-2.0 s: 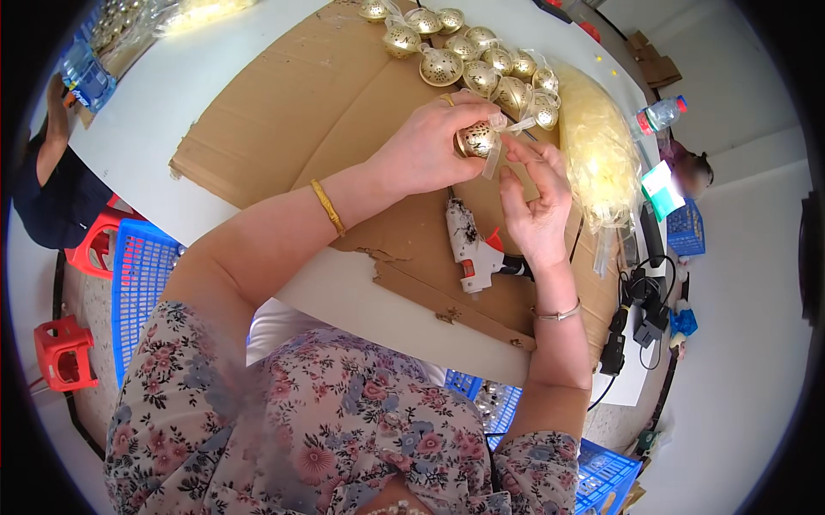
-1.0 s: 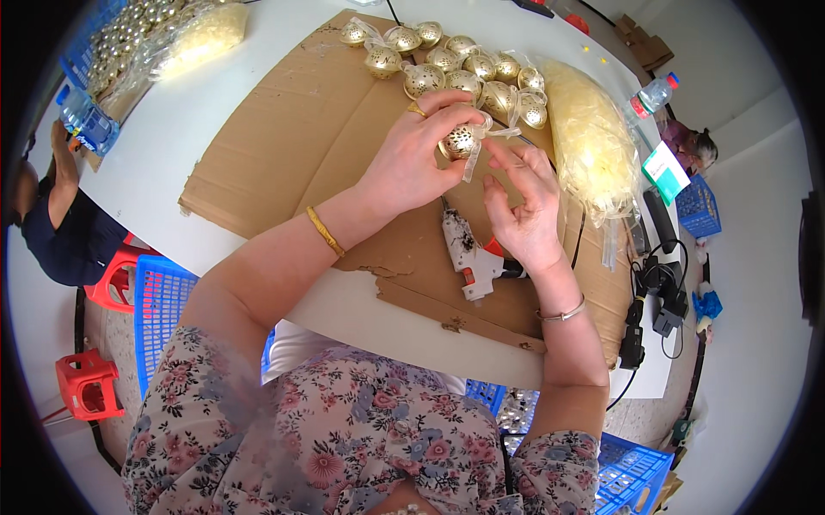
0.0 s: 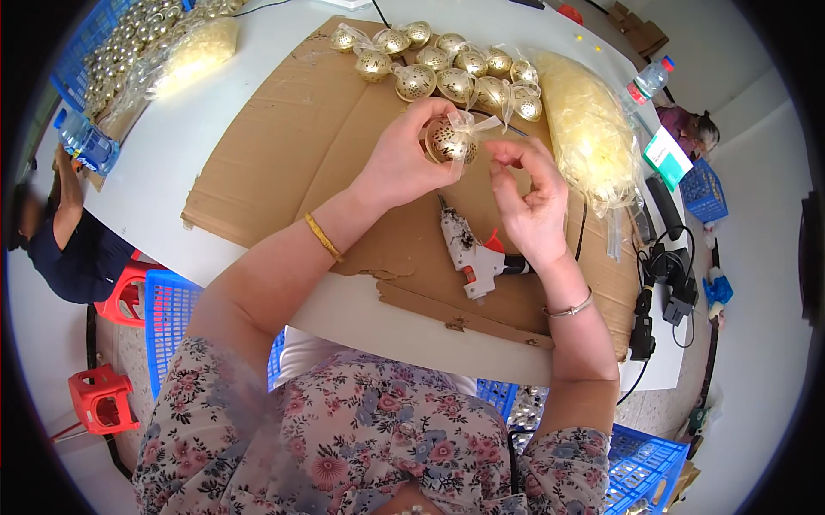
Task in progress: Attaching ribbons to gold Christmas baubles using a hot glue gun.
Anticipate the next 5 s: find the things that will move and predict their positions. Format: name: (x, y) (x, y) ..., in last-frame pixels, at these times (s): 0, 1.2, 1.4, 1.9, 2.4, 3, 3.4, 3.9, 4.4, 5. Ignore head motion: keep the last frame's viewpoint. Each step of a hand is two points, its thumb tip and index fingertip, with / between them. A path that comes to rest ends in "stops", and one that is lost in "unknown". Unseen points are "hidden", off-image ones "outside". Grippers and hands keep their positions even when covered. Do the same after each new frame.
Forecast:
gold bauble with ribbon: (451, 142) (463, 160) (466, 163) (462, 157) (468, 171) (672, 252) (633, 416) hidden hidden hidden
left hand: (459, 163)/(458, 123) (470, 186)/(478, 116) (470, 191)/(483, 121) (464, 182)/(474, 115) (470, 196)/(490, 126) (438, 133)/(436, 106) (409, 110)/(409, 99) (390, 106)/(393, 99) (415, 104)/(421, 99) (476, 182)/(481, 174)
right hand: (495, 175)/(486, 144) (496, 162)/(513, 113) (497, 163)/(517, 109) (533, 138)/(541, 111) (562, 136)/(557, 99) (759, 260)/(764, 221) (672, 407)/(688, 411) (614, 423)/(617, 426) (712, 335)/(713, 326) (489, 220)/(488, 184)

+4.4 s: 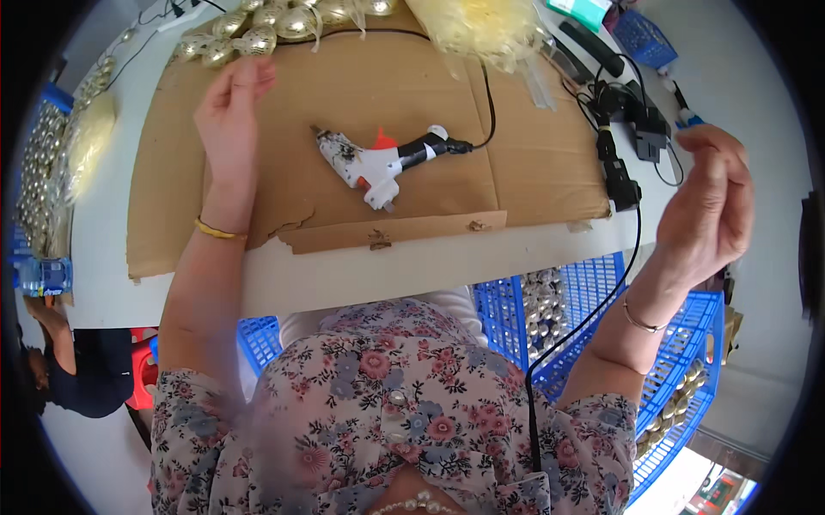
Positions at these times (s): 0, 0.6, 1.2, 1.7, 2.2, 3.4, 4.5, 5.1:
gold bauble with ribbon: (258, 40) (258, 40) (258, 40) (258, 40) (258, 40) (333, 73) (341, 96) (349, 97)
left hand: (251, 64)/(260, 56) (329, 96)/(328, 85) (330, 95)/(327, 79) (300, 80)/(300, 72) (236, 53)/(227, 40) (352, 91)/(334, 28) (360, 123)/(336, 38) (364, 126)/(340, 64)
right hand: (703, 149)/(698, 136) (361, 124)/(338, 91) (380, 117)/(344, 83) (380, 135)/(337, 77) (432, 41)/(420, 19) (384, 75)/(377, 46) (381, 9)/(362, 4) outside

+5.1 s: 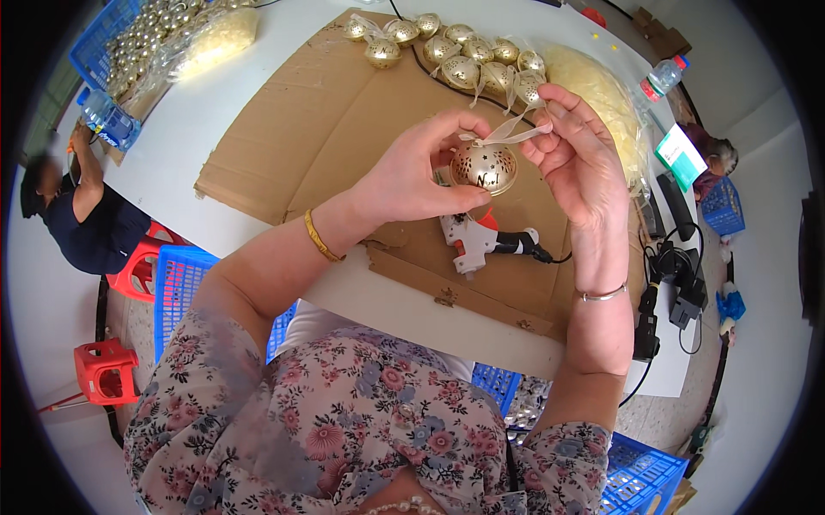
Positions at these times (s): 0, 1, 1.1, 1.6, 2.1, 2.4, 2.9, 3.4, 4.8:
gold bauble with ribbon: (483, 167) (492, 176) (494, 185) (489, 180) (464, 131) (455, 112) (467, 128) (415, 86) (446, 116)
white hot glue gun: (474, 238) (474, 238) (474, 238) (474, 238) (474, 238) (474, 238) (474, 238) (474, 238) (537, 125)
left hand: (483, 197)/(489, 137) (485, 195)/(496, 147) (486, 200)/(500, 153) (477, 197)/(502, 138) (467, 153)/(469, 104) (458, 135)/(451, 88) (471, 166)/(478, 99) (427, 101)/(420, 66) (450, 139)/(453, 94)
right hand: (558, 109)/(539, 87) (557, 114)/(548, 88) (551, 116)/(546, 89) (525, 123)/(518, 110) (504, 137)/(497, 124) (484, 142)/(481, 115) (489, 142)/(485, 118) (528, 223)/(502, 174) (561, 164)/(519, 126)

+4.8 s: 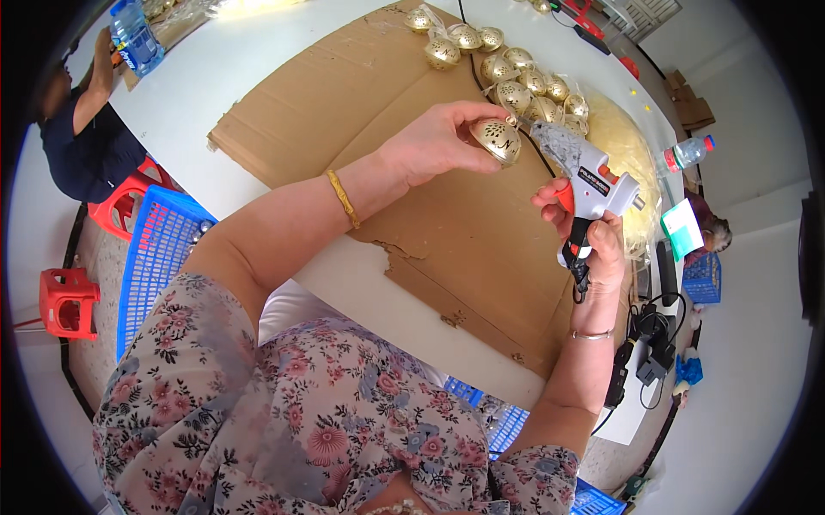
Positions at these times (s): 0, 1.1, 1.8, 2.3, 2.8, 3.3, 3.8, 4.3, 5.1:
gold bauble with ribbon: (495, 140) (495, 131) (493, 125) (492, 129) (492, 128) (492, 125) (474, 109) (463, 100) (464, 107)
white hot glue gun: (588, 184) (572, 180) (573, 177) (569, 179) (571, 177) (574, 177) (534, 217) (479, 247) (478, 246)
left hand: (497, 165)/(507, 120) (496, 158)/(505, 114) (496, 152)/(503, 106) (496, 158)/(502, 112) (495, 156)/(502, 111) (496, 153)/(502, 107) (479, 131)/(481, 91) (467, 120)/(466, 82) (469, 124)/(470, 89)
right hand: (599, 227)/(563, 174) (575, 227)/(552, 178) (572, 222)/(553, 179) (568, 222)/(555, 173) (572, 221)/(555, 178) (572, 222)/(558, 175) (548, 260)/(542, 208) (504, 273)/(497, 220) (628, 255)/(628, 250)

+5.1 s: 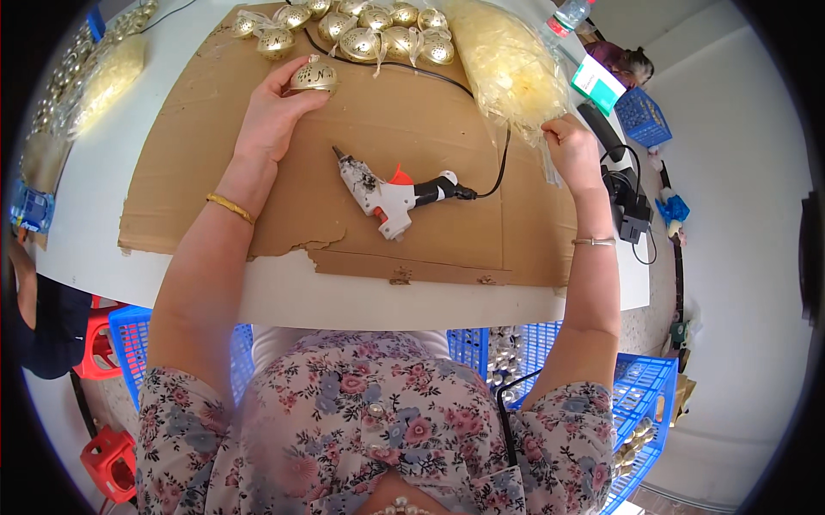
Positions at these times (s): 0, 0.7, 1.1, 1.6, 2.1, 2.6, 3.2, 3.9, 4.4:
gold bauble with ribbon: (313, 80) (315, 82) (317, 82) (312, 84) (309, 87) (317, 87) (361, 106) (373, 111) (369, 111)
sheer ribbon bow: hidden hidden hidden (569, 115) (570, 116) (524, 103) (380, 99) (389, 86) (383, 88)
left hand: (324, 93)/(313, 60) (326, 96)/(315, 63) (328, 98)/(318, 64) (322, 100)/(313, 66) (312, 103)/(309, 66) (331, 105)/(322, 67) (370, 130)/(379, 80) (379, 138)/(383, 90) (377, 139)/(382, 90)
right hand: (552, 131)/(550, 126) (551, 107)/(547, 104) (554, 122)/(555, 118) (574, 119)/(564, 111) (569, 117)/(567, 115) (534, 92)/(527, 87) (389, 93)/(376, 85) (396, 76)/(392, 70) (397, 78)/(394, 61)

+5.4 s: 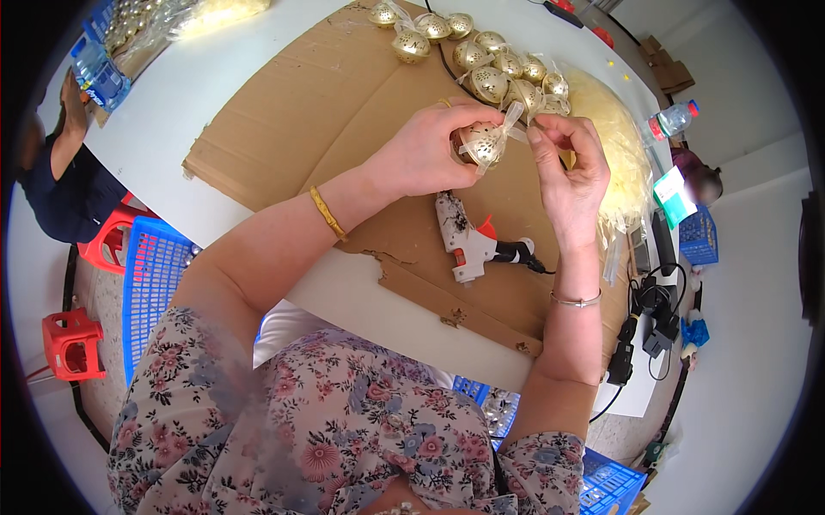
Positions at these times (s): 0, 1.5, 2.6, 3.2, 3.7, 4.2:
gold bauble with ribbon: (480, 142) (469, 125) (469, 118) (499, 133) (703, 244) (581, 430)
sheer ribbon bow: (503, 129) (492, 113) (486, 97) (529, 125) (732, 272) (581, 455)
left hand: (475, 168)/(498, 124) (471, 146)/(480, 108) (479, 149)/(468, 99) (487, 158)/(516, 110) (424, 94)/(402, 74) (415, 86)/(407, 71)
right hand: (530, 140)/(538, 120) (512, 154)/(506, 125) (498, 147)/(507, 124) (484, 160)/(510, 114) (684, 260)/(720, 220) (586, 436)/(582, 430)

